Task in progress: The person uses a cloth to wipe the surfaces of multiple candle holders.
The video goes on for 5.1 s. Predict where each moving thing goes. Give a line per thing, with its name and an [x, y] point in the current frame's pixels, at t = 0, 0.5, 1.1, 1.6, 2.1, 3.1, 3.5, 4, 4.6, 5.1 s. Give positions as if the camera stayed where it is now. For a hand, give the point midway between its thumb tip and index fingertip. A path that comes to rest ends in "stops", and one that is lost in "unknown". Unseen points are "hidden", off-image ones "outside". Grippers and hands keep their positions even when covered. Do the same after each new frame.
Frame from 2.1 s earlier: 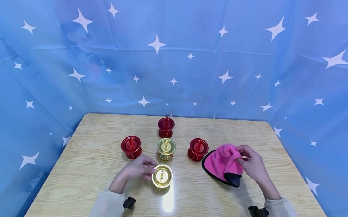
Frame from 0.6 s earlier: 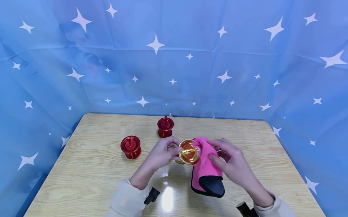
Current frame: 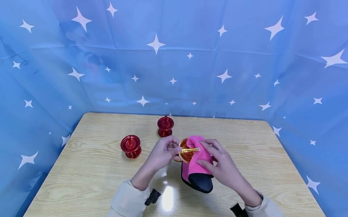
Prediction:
pink and black cloth: [198, 165] [196, 166] [195, 165] [196, 165] [200, 165] [198, 165] [197, 165] [197, 169] [206, 166] [196, 165]
right hand: [202, 153] [198, 154] [196, 154] [198, 153] [204, 151] [197, 154] [194, 156] [195, 156] [214, 148] [202, 154]

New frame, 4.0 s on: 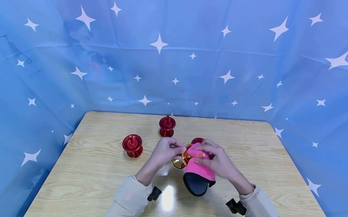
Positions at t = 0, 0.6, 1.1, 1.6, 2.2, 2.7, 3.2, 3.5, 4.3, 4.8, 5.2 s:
gold candle holder: [184, 156] [188, 152] [186, 151] [186, 153] [186, 150] [188, 163] [186, 149] [186, 152] [187, 152] [188, 150] [185, 155]
pink and black cloth: [199, 169] [209, 167] [198, 165] [197, 168] [193, 168] [201, 173] [191, 167] [194, 167] [195, 167] [192, 166] [195, 169]
right hand: [197, 157] [216, 148] [204, 154] [205, 160] [203, 159] [207, 159] [204, 157] stops

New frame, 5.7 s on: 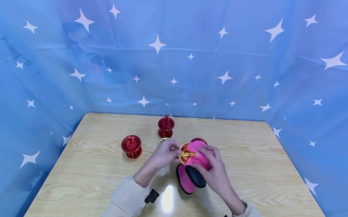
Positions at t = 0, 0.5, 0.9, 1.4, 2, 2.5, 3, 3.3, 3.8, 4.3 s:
gold candle holder: [185, 154] [187, 154] [186, 155] [184, 158] [188, 166] [184, 151] [184, 146] [186, 149] stops
pink and black cloth: [194, 168] [198, 166] [195, 169] [198, 168] [201, 172] [193, 170] [197, 171] [192, 174] [191, 175] [193, 173]
left hand: [186, 151] [187, 152] [187, 152] [187, 152] [189, 157] [185, 147] [181, 139] [185, 142] [187, 150] [189, 150]
right hand: [199, 158] [202, 154] [200, 156] [200, 155] [200, 159] [203, 156] [207, 157] [204, 158] [206, 156] [208, 151]

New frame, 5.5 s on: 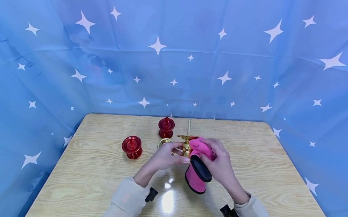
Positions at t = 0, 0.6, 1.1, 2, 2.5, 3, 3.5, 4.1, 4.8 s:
pink and black cloth: [198, 166] [195, 168] [194, 169] [195, 168] [194, 169] [194, 170] stops
right hand: [204, 148] [205, 150] [207, 151] [204, 153] [204, 153] [205, 155] [203, 156] [207, 156] [207, 156]

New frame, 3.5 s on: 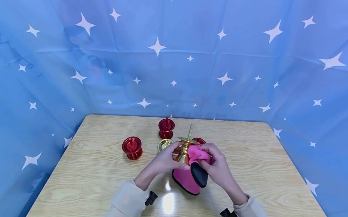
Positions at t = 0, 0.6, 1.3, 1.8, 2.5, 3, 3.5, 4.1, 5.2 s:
gold candle holder: [185, 149] [188, 151] [188, 151] [185, 149] [187, 151] [188, 153] [187, 156] [184, 161] [163, 183]
pink and black cloth: [192, 171] [194, 172] [193, 173] [195, 172] [194, 173] [197, 172] [196, 177] [196, 177] [214, 169]
left hand: [191, 154] [188, 156] [189, 157] [190, 157] [189, 156] [186, 154] [188, 150] [184, 153] [164, 177]
right hand: [203, 156] [206, 156] [207, 156] [201, 158] [205, 158] [207, 159] [205, 161] [205, 166] [232, 156]

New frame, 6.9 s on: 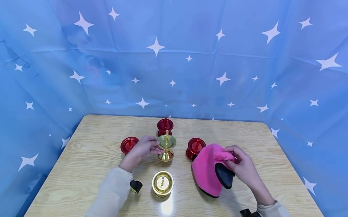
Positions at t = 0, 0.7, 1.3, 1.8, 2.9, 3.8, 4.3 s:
gold candle holder: [166, 148] [178, 142] [176, 145] [176, 145] [173, 148] [178, 146] [176, 147]
pink and black cloth: [212, 169] [204, 153] [191, 157] [190, 157] [188, 159] [199, 153] [190, 157]
left hand: [165, 143] [178, 136] [180, 137] [184, 141] [183, 143] [179, 143] [183, 142]
right hand: [229, 156] [217, 134] [193, 140] [191, 143] [189, 146] [204, 140] [192, 143]

